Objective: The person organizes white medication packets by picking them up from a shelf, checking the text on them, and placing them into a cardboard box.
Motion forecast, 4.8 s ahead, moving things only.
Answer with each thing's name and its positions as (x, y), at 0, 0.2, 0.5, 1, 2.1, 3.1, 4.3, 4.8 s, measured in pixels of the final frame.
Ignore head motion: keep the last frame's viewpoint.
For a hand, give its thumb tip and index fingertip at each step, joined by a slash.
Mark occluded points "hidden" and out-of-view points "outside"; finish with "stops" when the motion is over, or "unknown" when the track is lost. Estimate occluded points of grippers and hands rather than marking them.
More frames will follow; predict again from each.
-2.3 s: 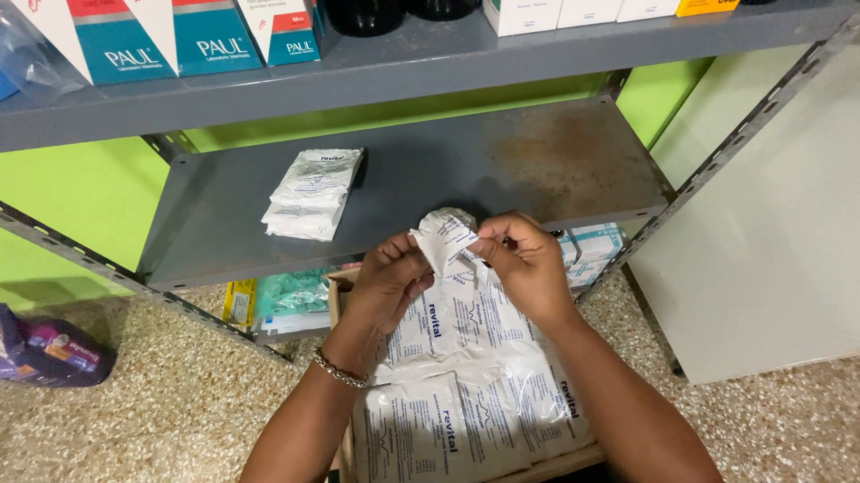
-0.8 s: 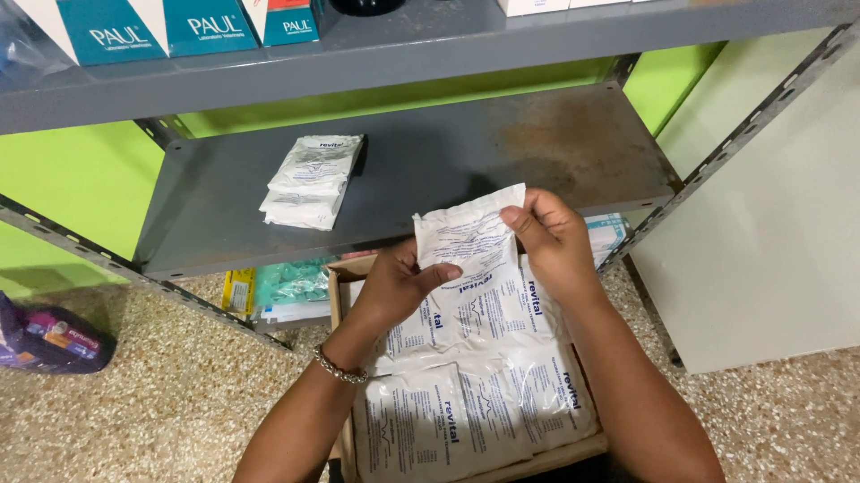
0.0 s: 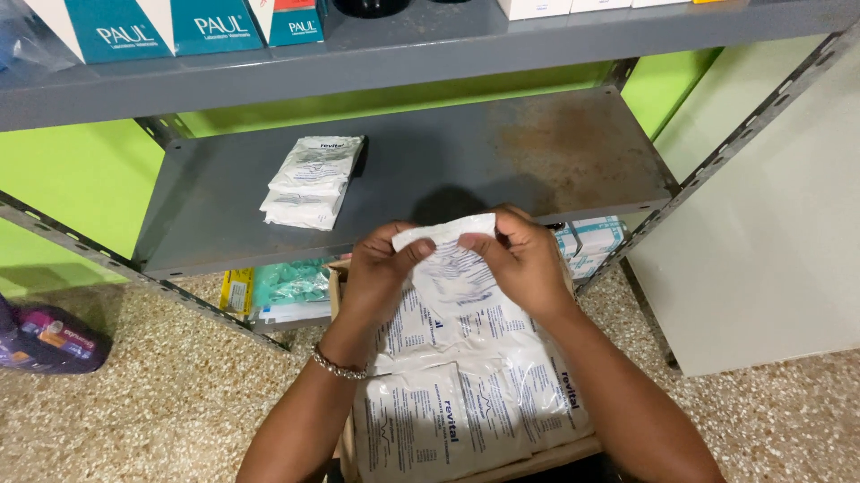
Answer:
white revital packet: (451, 262) (452, 263) (469, 279) (477, 217) (475, 215) (480, 204) (474, 167) (459, 203)
left hand: (436, 241)/(430, 237) (438, 239)/(428, 229) (459, 268)/(442, 230) (333, 202)/(366, 203) (328, 205)/(367, 209) (333, 205)/(373, 209) (329, 202)/(383, 205) (333, 204)/(381, 214)
right hand: (465, 234)/(467, 236) (460, 244)/(465, 243) (476, 255)/(484, 253) (545, 220)/(587, 242) (516, 178)/(546, 203) (507, 181)/(520, 204) (545, 170)/(547, 185) (506, 198)/(528, 210)

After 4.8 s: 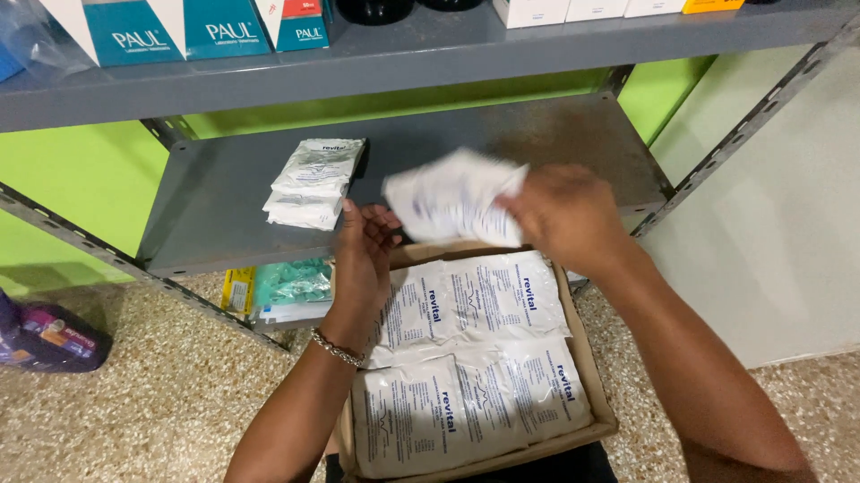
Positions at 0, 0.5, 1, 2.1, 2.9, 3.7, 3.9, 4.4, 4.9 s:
white revital packet: (457, 201) (479, 204) (453, 179) (463, 236) (458, 256) (577, 178) (540, 213) (522, 191) (488, 225)
left hand: (337, 203)/(383, 213) (335, 207)/(378, 215) (330, 205)/(375, 213) (393, 236)/(430, 219) (446, 251)/(446, 258) (375, 208)/(403, 207) (376, 207)/(402, 209) (377, 210)/(403, 213) (452, 259)/(438, 215)
right hand: (502, 196)/(523, 207) (523, 189)/(537, 203) (529, 202)/(536, 205) (494, 207)/(503, 216) (468, 246)/(476, 248) (569, 195)/(583, 180) (560, 204)/(561, 191) (541, 201)/(543, 191) (504, 241)/(513, 224)

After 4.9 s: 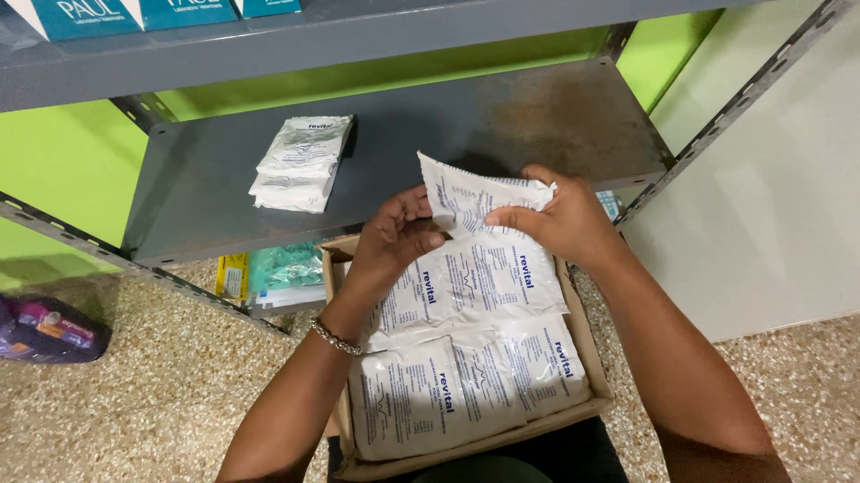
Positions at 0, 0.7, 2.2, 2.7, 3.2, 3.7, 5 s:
white revital packet: (484, 204) (485, 234) (516, 366) stops
white revital packet: (305, 145) (305, 145) (305, 145) (305, 145) (313, 144) (364, 143) (448, 208)
left hand: (446, 241)/(430, 194) (438, 232)/(434, 249) (382, 278)/(382, 251) (337, 189)/(313, 151) (325, 154)/(313, 143) (308, 142)/(318, 158) (393, 210)/(393, 230)
right hand: (500, 221)/(510, 202) (535, 205)/(534, 208) (474, 263)/(468, 251) (405, 211)/(400, 205) (405, 215)/(400, 209) (405, 202)/(412, 175) (508, 196)/(514, 162)

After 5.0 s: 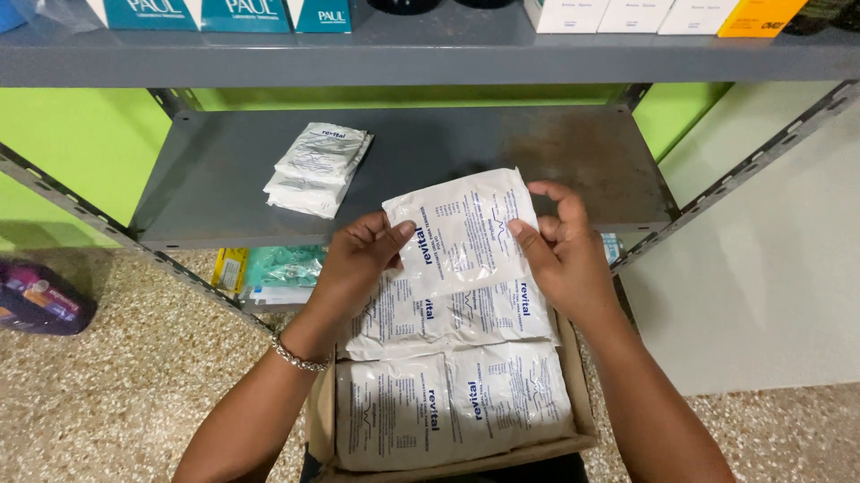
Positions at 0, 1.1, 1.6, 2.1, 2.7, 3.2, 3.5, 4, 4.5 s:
white revital packet: (462, 232) (440, 299) (439, 299) (434, 304) (444, 301) (437, 297) (421, 292) (447, 287) (447, 287)
left hand: (404, 226)/(401, 244) (432, 346)/(429, 280) (427, 280)/(434, 251) (383, 256)/(384, 225) (422, 347)/(430, 285) (415, 345)/(422, 299) (407, 323)/(409, 282) (343, 182)/(332, 164) (356, 167)/(328, 153)
right hand: (518, 227)/(527, 195) (451, 311)/(445, 264) (484, 288)/(491, 278) (433, 310)/(412, 304) (491, 290)/(474, 258) (448, 303)/(443, 263) (427, 324)/(416, 277) (431, 320)/(424, 276) (470, 265)/(473, 249)

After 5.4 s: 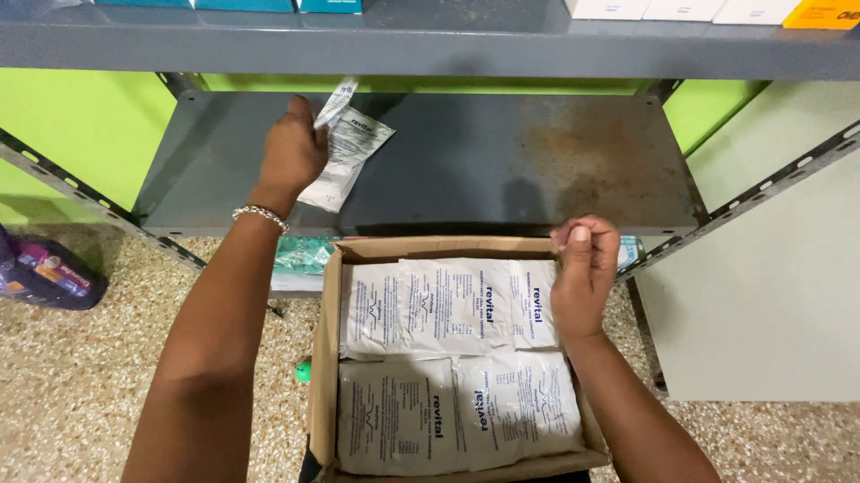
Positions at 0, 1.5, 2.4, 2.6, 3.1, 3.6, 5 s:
white revital packet: (333, 105) (399, 305) stops
white revital packet: (355, 142) (355, 142) (355, 142) (343, 140) (352, 128) (466, 244) (433, 408)
left hand: (327, 130)/(310, 123) (371, 342)/(368, 349) (329, 187)/(322, 172) (366, 177)/(339, 160) (322, 143)/(314, 140) (468, 297)/(471, 286) (381, 381)/(390, 347)
right hand: (580, 230)/(572, 226) (458, 297)/(456, 251) (491, 261)/(484, 253) (486, 264)/(480, 258) (497, 254)/(493, 246) (490, 270)/(474, 263) (492, 439)/(494, 416)

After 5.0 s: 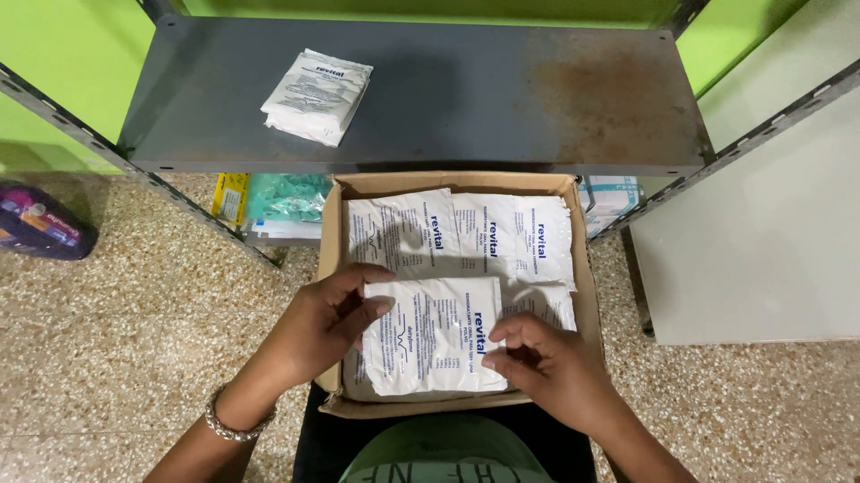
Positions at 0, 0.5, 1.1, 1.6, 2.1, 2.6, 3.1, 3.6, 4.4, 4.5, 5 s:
white revital packet: (317, 94) (317, 94) (317, 94) (317, 94) (317, 94) (284, 44) (413, 116) (416, 166) (519, 249) (541, 286) (542, 332)
left hand: (383, 306)/(392, 274) (406, 354)/(413, 336) (363, 247)/(369, 231) (295, 102)/(269, 85) (306, 115)/(266, 100) (262, 50)/(247, 39) (395, 107)/(401, 84) (400, 204)/(404, 169) (494, 285)/(508, 226) (504, 312)/(503, 239) (487, 345)/(498, 314)
right hand: (492, 363)/(494, 342) (489, 353)/(479, 344) (508, 159)/(501, 150) (475, 143)/(470, 138) (472, 146)/(465, 140) (471, 148)/(464, 146) (441, 154)/(468, 85) (442, 178)/(445, 163) (571, 252)/(588, 180) (594, 291)/(630, 216) (584, 338)/(604, 299)

